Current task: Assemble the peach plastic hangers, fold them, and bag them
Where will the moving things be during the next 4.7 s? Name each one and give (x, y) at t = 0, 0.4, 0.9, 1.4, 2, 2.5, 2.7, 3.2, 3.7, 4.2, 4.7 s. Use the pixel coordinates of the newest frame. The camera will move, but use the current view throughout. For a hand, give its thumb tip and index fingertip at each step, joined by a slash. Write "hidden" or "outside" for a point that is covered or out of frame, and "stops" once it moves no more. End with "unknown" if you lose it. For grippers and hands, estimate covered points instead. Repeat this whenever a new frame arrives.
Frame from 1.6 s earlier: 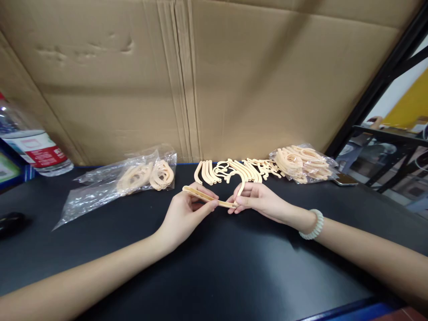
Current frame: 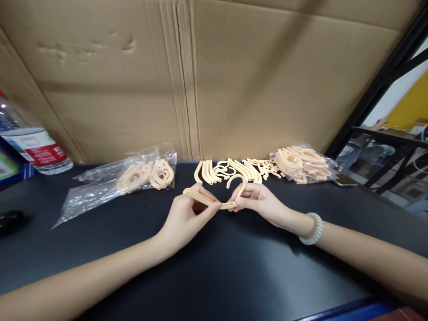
peach plastic hanger arm: (206, 201) (206, 197) (202, 191) (209, 186) (200, 186) (192, 192) (191, 194) (196, 195) (203, 199) (203, 197) (203, 194)
peach plastic hanger hook: (241, 183) (238, 186) (220, 187) (224, 189) (238, 190) (232, 185) (228, 187) (212, 194) (213, 203) (213, 201) (218, 196)
peach plastic hanger arm: (238, 167) (238, 167) (238, 167) (241, 169) (248, 166) (242, 161) (241, 166) (243, 184) (238, 191) (234, 191) (234, 192)
left hand: (220, 202)/(216, 209) (217, 196)/(207, 194) (222, 200)/(211, 194) (222, 198)/(217, 202) (216, 193)/(212, 196) (220, 203)/(208, 198) (221, 204)/(219, 197) (225, 211)/(220, 209) (227, 220)/(222, 214) (227, 221)/(223, 216) (228, 217)/(221, 213)
right hand: (233, 200)/(232, 201) (230, 203)/(227, 204) (243, 188)/(237, 183) (252, 182)/(240, 185) (266, 162)/(260, 159) (250, 177)/(253, 166) (243, 190)/(242, 173) (232, 203)/(229, 196) (229, 210)/(226, 207) (228, 215)/(225, 210) (227, 218)/(226, 213)

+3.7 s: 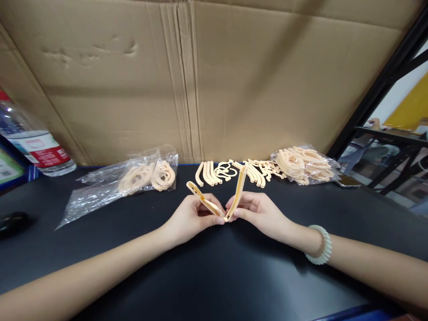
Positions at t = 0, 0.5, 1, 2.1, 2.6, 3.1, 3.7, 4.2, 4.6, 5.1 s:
peach plastic hanger hook: (214, 205) (214, 202) (220, 197) (218, 193) (220, 190) (223, 186) stops
peach plastic hanger arm: (239, 193) (235, 193) (235, 194) (246, 200) (246, 202) (248, 199) stops
left hand: (228, 222)/(223, 216) (229, 223)/(224, 218) (230, 219)/(222, 215) (194, 187)/(186, 170) (216, 217)/(223, 216) (216, 218)/(227, 214) (216, 219)/(225, 215) (215, 208)/(222, 207) (195, 176)/(200, 180) (198, 179)/(201, 186)
right hand: (230, 212)/(227, 209) (229, 217)/(227, 212) (228, 220)/(227, 215) (264, 178)/(266, 164) (242, 205)/(236, 205) (246, 201)/(242, 202) (243, 204)/(237, 202) (243, 202)/(237, 201) (245, 186)/(241, 186) (235, 163)/(232, 164)

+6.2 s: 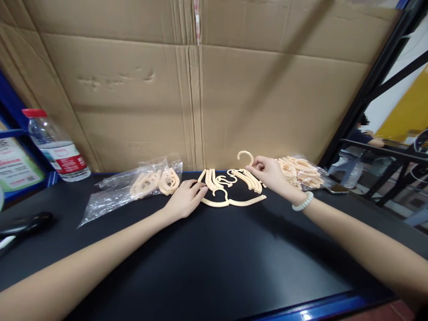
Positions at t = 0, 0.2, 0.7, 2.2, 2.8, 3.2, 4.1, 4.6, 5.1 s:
peach plastic hanger hook: (248, 155) (249, 167) (259, 181) (249, 185) (243, 190) (243, 192) (244, 194) (238, 190) (239, 190)
peach plastic hanger arm: (200, 179) (197, 179) (192, 170) (211, 206) (212, 213) (212, 213) (212, 208) (208, 203) (208, 203)
left hand: (206, 188)/(207, 188) (206, 187)/(202, 190) (191, 173)/(195, 176) (234, 212)/(226, 212) (235, 217)/(227, 218) (236, 220)/(227, 220) (238, 219)/(227, 219) (233, 213)/(229, 208) (234, 213)/(233, 208)
right hand: (246, 167)/(252, 172) (246, 181)/(254, 187) (249, 186)/(252, 191) (240, 206)/(240, 208) (237, 212)/(240, 214) (235, 213)/(240, 215) (233, 215)/(239, 217) (239, 200)/(233, 199) (249, 186)/(244, 188)

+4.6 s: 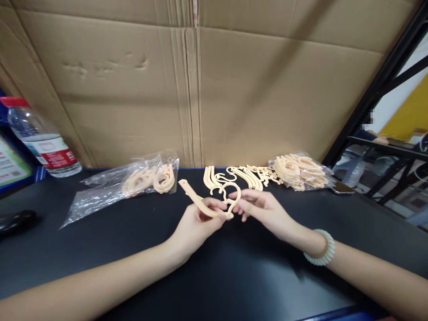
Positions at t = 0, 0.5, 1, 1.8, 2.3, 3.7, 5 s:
peach plastic hanger hook: (237, 190) (238, 190) (237, 189) (235, 189) (232, 187) (221, 208) (223, 203)
peach plastic hanger arm: (243, 176) (243, 176) (246, 176) (254, 175) (257, 179) (245, 188) (254, 202)
left hand: (230, 216)/(226, 209) (232, 215)/(231, 209) (233, 213)/(229, 208) (231, 213)/(229, 207) (232, 213)/(227, 208) (233, 220)/(233, 216) (232, 227)/(226, 224)
right hand: (238, 201)/(231, 199) (248, 185)/(244, 187) (249, 185)/(244, 188) (253, 171)/(248, 171) (257, 173)/(254, 174) (232, 214)/(231, 205) (231, 222)/(231, 218)

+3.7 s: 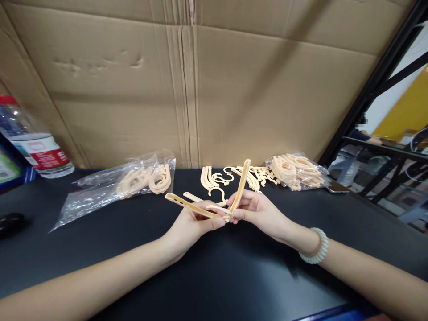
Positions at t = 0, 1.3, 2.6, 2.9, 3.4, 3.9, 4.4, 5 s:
peach plastic hanger hook: (218, 209) (220, 203) (219, 191) (217, 171) (223, 189) stops
peach plastic hanger arm: (195, 209) (197, 204) (197, 200) (197, 187) (206, 230) (208, 212) stops
peach plastic hanger arm: (241, 189) (248, 202) (240, 189) (258, 187) (249, 208) stops
left hand: (230, 221)/(230, 217) (228, 228)/(223, 226) (228, 210)/(221, 209) (212, 185)/(204, 188) (196, 200)/(192, 203) (203, 213)/(207, 211) (200, 208)/(206, 204) (202, 208)/(207, 208)
right hand: (229, 215)/(228, 206) (228, 224)/(228, 219) (228, 210)/(231, 206) (257, 183)/(261, 183) (254, 207)/(255, 208) (251, 206)/(246, 202) stops

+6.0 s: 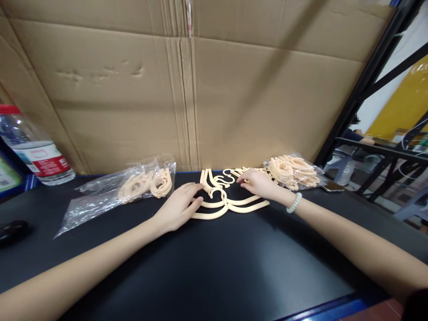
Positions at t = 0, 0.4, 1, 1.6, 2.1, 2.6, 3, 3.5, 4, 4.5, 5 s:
peach plastic hanger hook: (227, 172) (226, 170) (236, 145) (258, 188) (256, 190) (247, 186) (243, 191) (246, 186) (242, 196) (250, 189) (255, 193)
peach plastic hanger arm: (202, 179) (200, 178) (189, 181) (194, 180) (188, 175) (201, 192) (213, 209) stops
left hand: (202, 197)/(206, 188) (202, 199)/(207, 188) (196, 191)/(200, 189) (199, 190)/(198, 192) (187, 180)/(189, 180) (207, 201)/(208, 183) (227, 216)/(219, 214) stops
right hand: (243, 183)/(237, 184) (230, 169)/(229, 170) (240, 144)/(240, 150) (259, 171)/(267, 185) (251, 194)/(245, 186) (252, 195)/(247, 197) (253, 193)/(241, 193) (249, 191)/(244, 195) (243, 196)/(239, 204) (240, 206)/(242, 206) (237, 212)/(239, 208)

